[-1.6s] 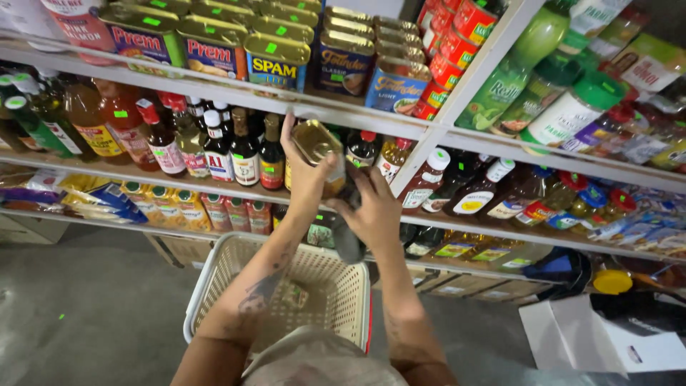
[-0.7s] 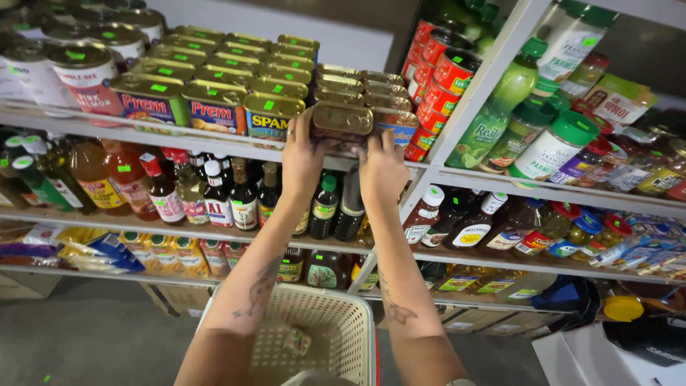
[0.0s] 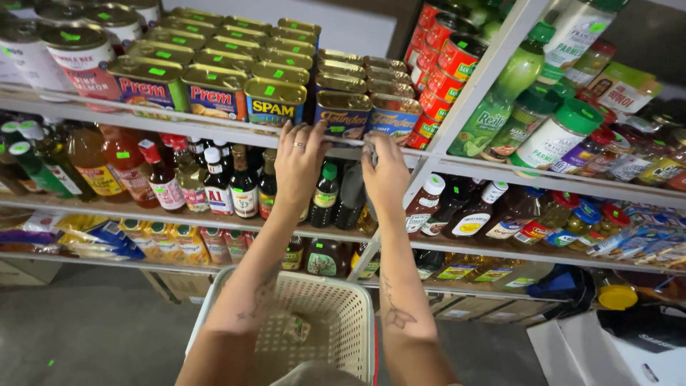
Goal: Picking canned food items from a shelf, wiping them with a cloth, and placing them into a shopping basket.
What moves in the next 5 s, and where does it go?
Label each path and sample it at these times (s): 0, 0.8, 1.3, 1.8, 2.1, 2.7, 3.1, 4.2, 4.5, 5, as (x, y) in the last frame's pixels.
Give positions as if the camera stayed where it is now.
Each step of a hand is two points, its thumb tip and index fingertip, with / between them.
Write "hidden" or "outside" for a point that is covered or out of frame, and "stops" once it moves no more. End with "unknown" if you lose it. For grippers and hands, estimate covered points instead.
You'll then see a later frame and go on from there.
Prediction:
gray wiping cloth: (353, 187) (353, 195) (351, 196) (353, 197) (353, 196) (353, 198) (354, 198) (410, 293) (406, 376) outside
left hand: (333, 139)/(324, 118) (337, 150)/(332, 124) (345, 146)/(323, 120) (347, 138)/(313, 94) (344, 129)/(317, 109) (344, 135)/(319, 116) (341, 133)/(318, 113) (305, 274)/(305, 260) outside/(275, 385) outside
right hand: (365, 149)/(367, 138) (365, 161)/(366, 133) (364, 164)/(364, 138) (361, 167)/(364, 136) (362, 168)/(368, 130) (361, 169)/(368, 132) (363, 168)/(367, 130) (408, 284)/(420, 273) (392, 364)/(410, 355) (401, 354)/(401, 365)

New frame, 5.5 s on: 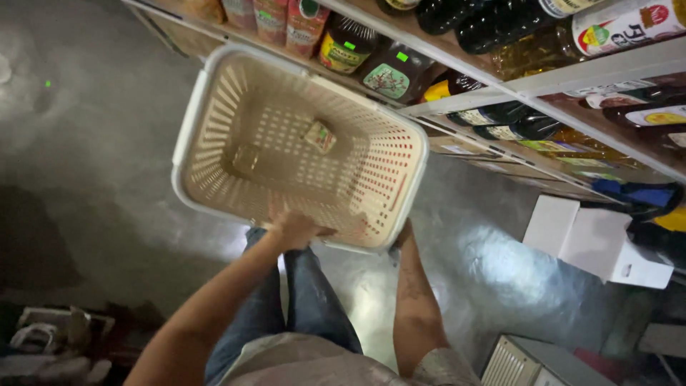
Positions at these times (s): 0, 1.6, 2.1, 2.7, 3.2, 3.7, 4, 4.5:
gray wiping cloth: (394, 252) (299, 164) (286, 183) (370, 79) (433, 95) (536, 30) (430, 57) (392, 172)
white plastic shopping basket: (300, 150) (167, 227) stops
cream Founders corned beef can: (319, 136) (287, 133) (233, 164) (293, 89) (379, 21) (398, 30) (392, 115) (411, 118)
left hand: (312, 234)/(328, 226) (296, 134)/(288, 132) (258, 191)/(267, 158) (312, 112)/(296, 14) outside (402, 83)/outside (369, 114)/(381, 15) (376, 17)/outside
right hand: (402, 192)/(404, 198) (301, 134)/(306, 140) (278, 191)/(279, 172) outside (450, 68)/(484, 12) (528, 47)/outside outside (518, 73)/(463, 9)

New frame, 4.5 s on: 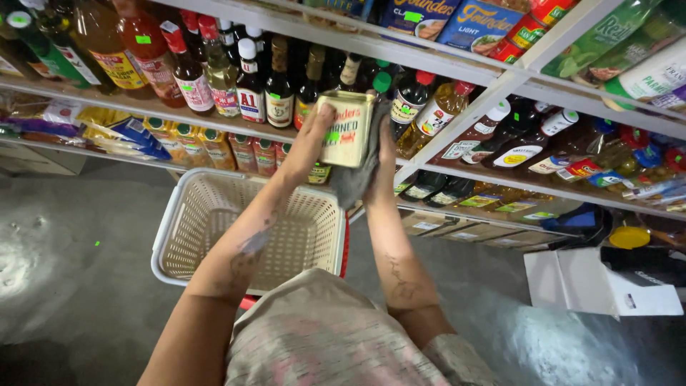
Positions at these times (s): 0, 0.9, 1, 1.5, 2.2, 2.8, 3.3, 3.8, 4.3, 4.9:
gray wiping cloth: (359, 172) (356, 139) (364, 131) (335, 143) (386, 101) (376, 123) (420, 104) (359, 102) (365, 123) (457, 131)
cream Founders corned beef can: (345, 129) (321, 122) (323, 119) (319, 101) (341, 128) (340, 99) (344, 113) (336, 120) (333, 107) (446, 60)
left hand: (334, 108)/(341, 102) (290, 99)/(341, 112) (287, 91)/(335, 102) (309, 98)/(301, 82) (348, 147)/(338, 106) (320, 88)/(343, 95) (338, 102)/(342, 109) (351, 154)/(340, 115) (312, 88)/(321, 92) (449, 94)/(435, 4)
right hand: (386, 112)/(371, 99) (347, 137)/(375, 117) (361, 132)/(373, 125) (310, 147)/(338, 117) (347, 121)/(352, 96) (322, 151)/(328, 119) (431, 84)/(454, 88) (333, 109)/(341, 90) (343, 141)/(344, 122) (424, 104)/(466, 57)

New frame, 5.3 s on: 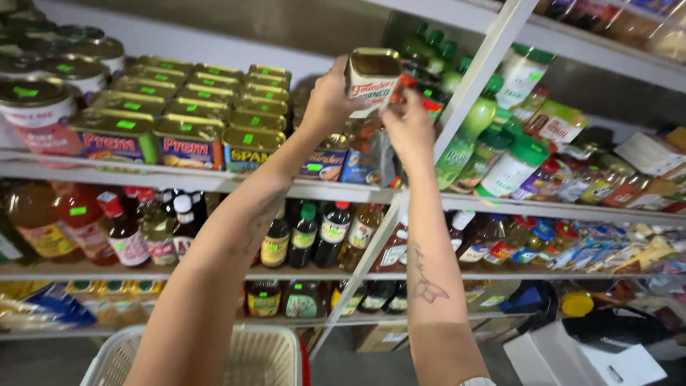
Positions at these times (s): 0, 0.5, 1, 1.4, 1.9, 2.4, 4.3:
gray wiping cloth: (387, 159) (383, 146) (380, 144) (377, 147) (382, 147) (395, 161) outside
left hand: (364, 108)/(353, 63) (379, 94)/(361, 57) (374, 97)/(357, 62) (370, 100)/(358, 78) (364, 102)/(354, 82) (362, 109)/(351, 88) (254, 361)/(232, 350)
right hand: (386, 117)/(400, 91) (382, 103)/(380, 91) (376, 106)/(372, 111) (370, 107)/(368, 112) (377, 108)/(372, 108) (387, 119)/(382, 116) (240, 382)/(240, 364)

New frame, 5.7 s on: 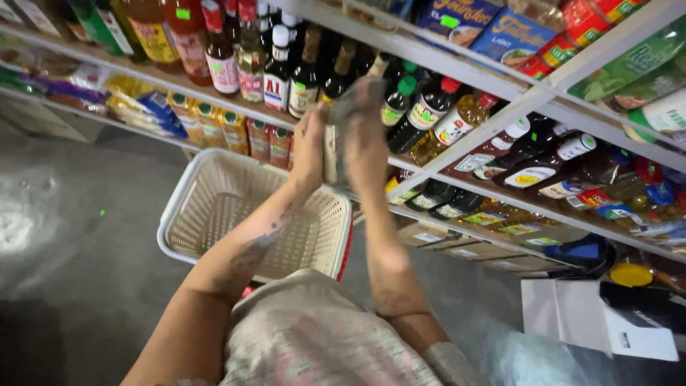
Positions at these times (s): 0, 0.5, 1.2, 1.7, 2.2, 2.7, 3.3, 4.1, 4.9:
gray wiping cloth: (348, 123) (359, 174) (359, 124) (373, 135) (365, 131) (376, 130) (406, 122) (424, 127) (393, 97)
cream Founders corned beef can: (333, 148) (350, 141) (343, 139) (338, 123) (347, 146) (338, 133) (358, 114) (359, 104) (354, 101)
left hand: (320, 106)/(331, 100) (324, 88)/(333, 95) (355, 116)/(352, 97) (302, 88)/(342, 105) (338, 129)/(351, 100) (303, 88)/(354, 94) (356, 99)/(345, 95) (377, 129)/(354, 84) (346, 91)/(377, 95)
right hand: (348, 122)/(346, 107) (386, 129)/(364, 124) (365, 114)/(376, 95) (372, 142)/(391, 132) (354, 100)/(353, 78) (356, 99)/(352, 95) (392, 117)/(412, 101) (423, 128)/(447, 124) (359, 128)/(367, 101)

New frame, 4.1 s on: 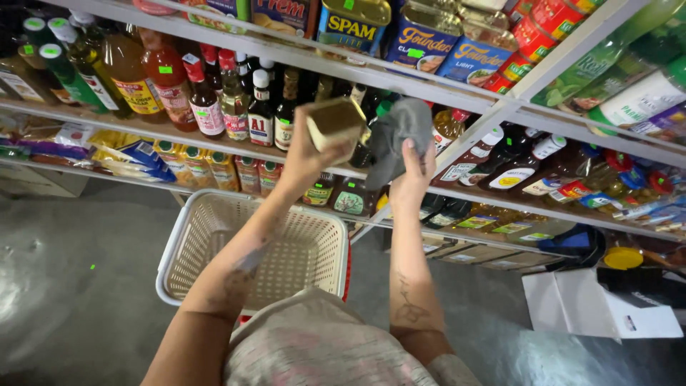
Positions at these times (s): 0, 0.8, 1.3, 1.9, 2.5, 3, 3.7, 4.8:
gray wiping cloth: (400, 136) (366, 115) (346, 113) (491, 112) (505, 56) (494, 57) (488, 67) (494, 61)
cream Founders corned beef can: (334, 125) (329, 123) (338, 142) (507, 44) outside outside outside outside
left hand: (356, 146)/(327, 107) (320, 115)/(351, 114) (357, 158)/(343, 116) (500, 90)/(497, 1) outside (500, 5)/outside (492, 17)/outside (483, 17)/outside
right hand: (399, 139)/(421, 130) (338, 148)/(342, 122) (334, 138)/(338, 120) (485, 83)/(505, 74) (525, 0)/outside (518, 11)/(539, 11) (514, 19)/(531, 20) (511, 18)/(528, 12)

